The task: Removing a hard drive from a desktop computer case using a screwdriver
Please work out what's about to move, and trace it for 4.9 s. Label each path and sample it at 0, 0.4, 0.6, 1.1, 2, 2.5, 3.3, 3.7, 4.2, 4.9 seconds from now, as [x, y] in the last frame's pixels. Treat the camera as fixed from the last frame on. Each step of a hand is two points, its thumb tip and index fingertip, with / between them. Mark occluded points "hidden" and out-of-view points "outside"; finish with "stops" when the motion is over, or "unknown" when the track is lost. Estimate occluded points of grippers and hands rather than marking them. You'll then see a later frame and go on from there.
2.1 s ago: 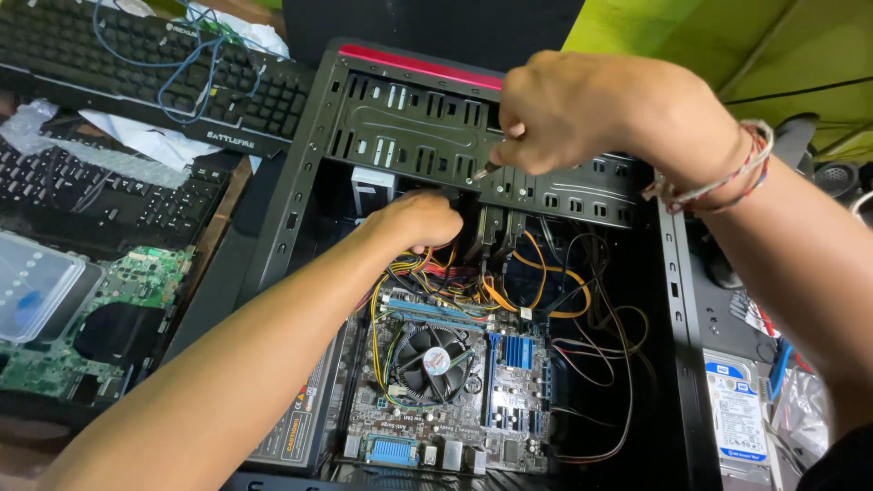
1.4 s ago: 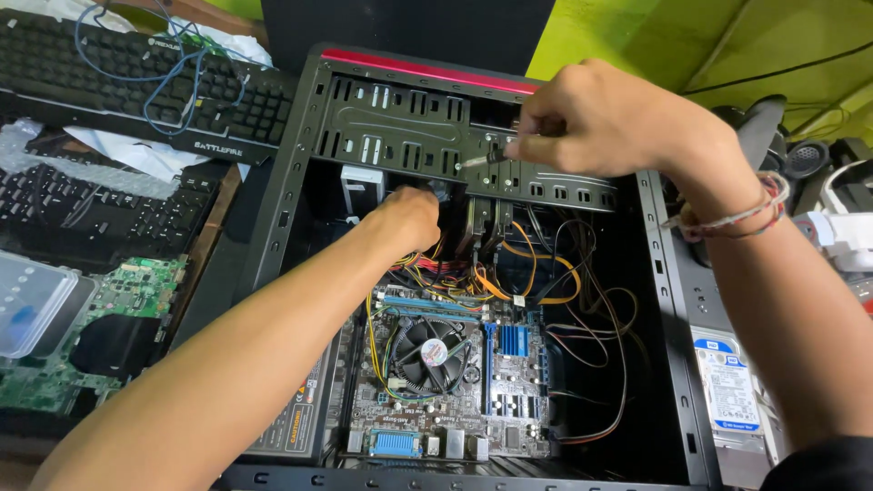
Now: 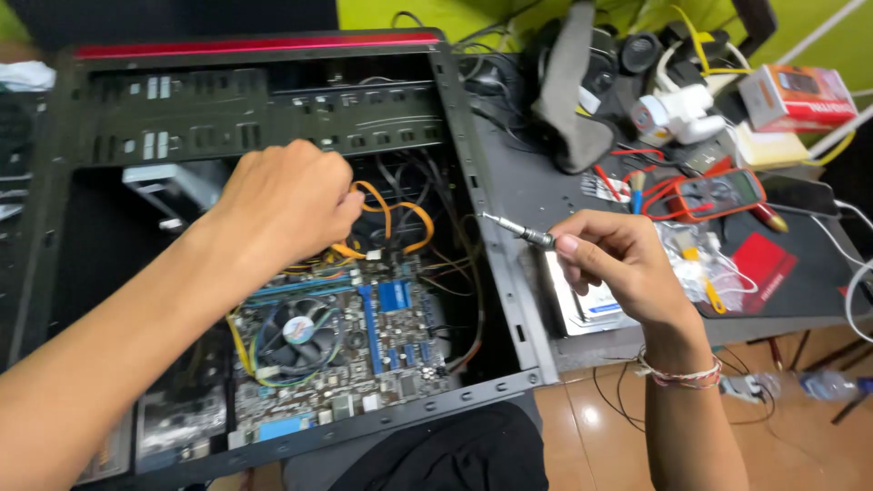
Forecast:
small grey precision screwdriver: [532, 236] [641, 252] [660, 256] [637, 222] [618, 225] hidden hidden hidden hidden hidden
left hand: [349, 198]/[321, 204] [590, 241]/[604, 193] [607, 234]/[617, 213] [573, 179]/[578, 177] [562, 180]/[570, 176] [534, 182]/[506, 193] [245, 232]/[243, 218] [248, 221]/[252, 211] [251, 209]/[240, 201] [254, 195]/[245, 204]
right hand: [562, 242]/[546, 249] [664, 261]/[647, 260] [678, 267]/[661, 267] [649, 226]/[640, 231] [632, 238]/[631, 219] [494, 273]/[491, 272] [275, 223]/[293, 214] [308, 283]/[313, 272] [278, 254]/[296, 242] [283, 236]/[298, 237]

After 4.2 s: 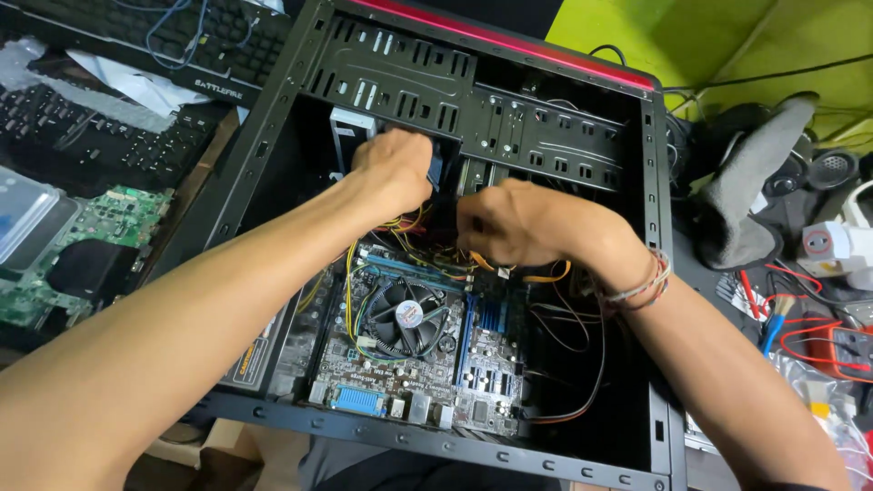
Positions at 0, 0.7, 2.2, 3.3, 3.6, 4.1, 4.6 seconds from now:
Toshiba 2.5-inch hard drive with teal circuit board: [435, 166] [436, 166] [459, 145] [484, 184] [507, 110] [513, 182] [521, 182]
left hand: [423, 184]/[412, 171] [436, 174]/[417, 176] [424, 147]/[422, 144] [493, 75]/[490, 162] [461, 27]/[535, 101] [494, 106]/[532, 187] [501, 94]/[526, 190]
right hand: [460, 245]/[469, 237] [476, 231]/[484, 237] [502, 115]/[509, 126] [528, 226]/[502, 222] [504, 176]/[495, 168] [510, 176]/[536, 213] [594, 101]/[591, 168]

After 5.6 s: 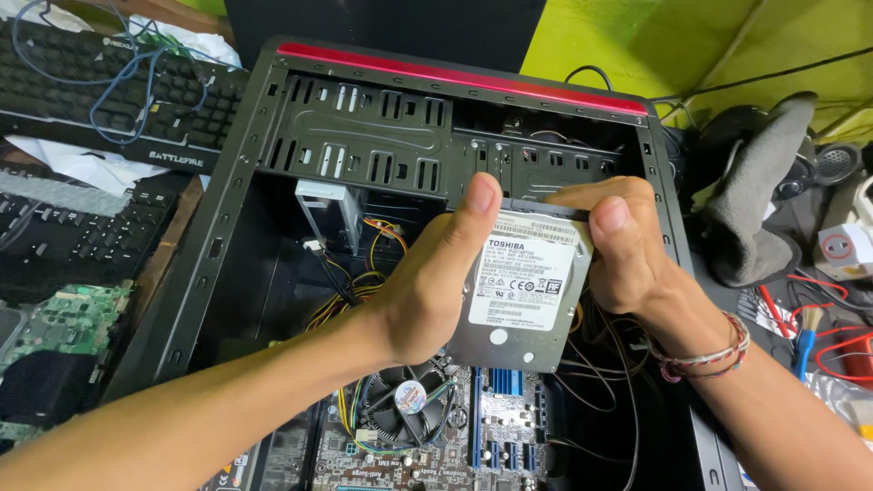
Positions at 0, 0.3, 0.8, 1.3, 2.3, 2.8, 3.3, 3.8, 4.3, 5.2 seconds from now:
Toshiba 2.5-inch hard drive with teal circuit board: [518, 286] [516, 285] [519, 289] [515, 275] [514, 208] [514, 233] [504, 247] [573, 254] outside outside
white toothbrush: hidden hidden hidden hidden hidden hidden hidden hidden outside [849, 480]
left hand: [488, 187]/[496, 285] [489, 184]/[505, 283] [492, 182]/[488, 285] [481, 168]/[578, 242] [480, 158]/[454, 202] [484, 158]/[429, 214] [497, 155]/[443, 230] [567, 281]/[514, 246] outside outside/[842, 473]
right hand: [601, 205]/[593, 255] [595, 205]/[598, 252] [601, 210]/[607, 251] [586, 194]/[610, 246] [549, 225]/[501, 226] [526, 262]/[495, 202] [545, 191]/[516, 227] [659, 225]/[636, 228] outside outside

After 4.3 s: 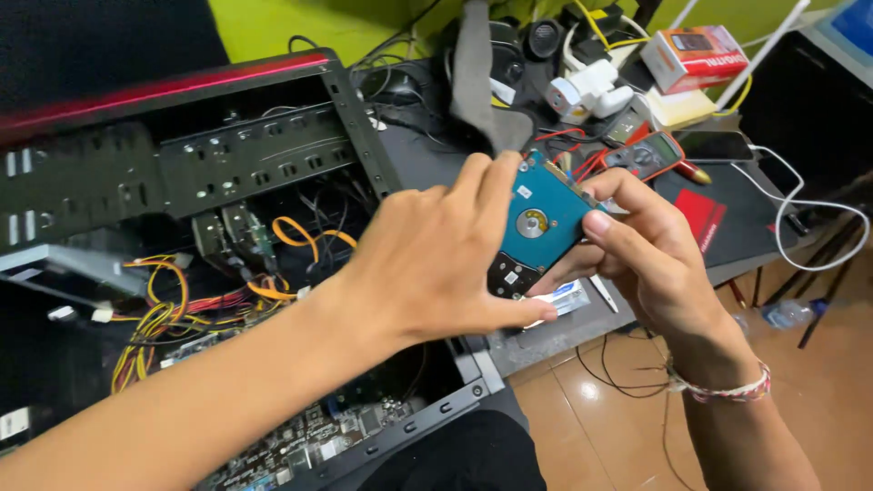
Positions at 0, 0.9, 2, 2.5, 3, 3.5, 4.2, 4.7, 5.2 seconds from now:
Toshiba 2.5-inch hard drive with teal circuit board: [535, 226] [574, 273] [597, 275] [607, 282] [612, 253] [614, 251] [650, 309] [697, 431] [676, 413]
white toothbrush: [602, 291] [598, 259] [630, 259] [666, 244] [631, 238] [649, 230] [720, 272] [695, 368] [712, 378]
left hand: [557, 318]/[509, 160] [536, 290]/[557, 255] [560, 297]/[582, 260] [573, 289]/[596, 259] [586, 270]/[599, 231] [594, 273]/[598, 232] [641, 350]/[651, 286] [763, 473]/[736, 416] [739, 355]/[727, 410]
right hand: [591, 217]/[581, 211] [611, 278]/[614, 274] [644, 286]/[631, 286] [633, 295]/[651, 290] [628, 260]/[643, 269] [638, 245]/[647, 247] [728, 303]/[683, 320] [718, 398]/[680, 372] [740, 401]/[720, 378]

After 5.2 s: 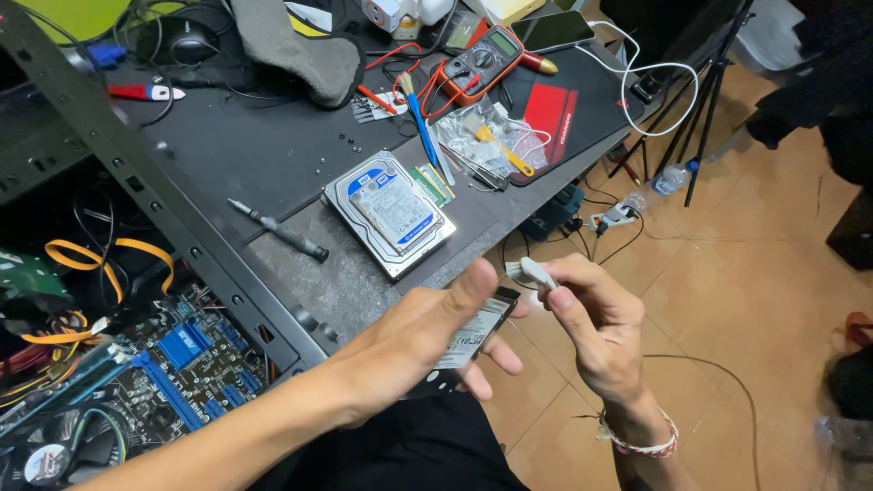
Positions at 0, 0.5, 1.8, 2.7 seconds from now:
Toshiba 2.5-inch hard drive with teal circuit board: [464, 338] [459, 329] [464, 358] [464, 371]
white toothbrush: [540, 277] [525, 282] [500, 350] [500, 373]
left hand: [478, 263]/[537, 310] [447, 231]/[523, 316] [425, 369]/[463, 319] [414, 399]/[460, 339]
right hand: [558, 294]/[541, 275] [551, 289]/[527, 270] [509, 368]/[506, 344] [506, 405]/[514, 362]

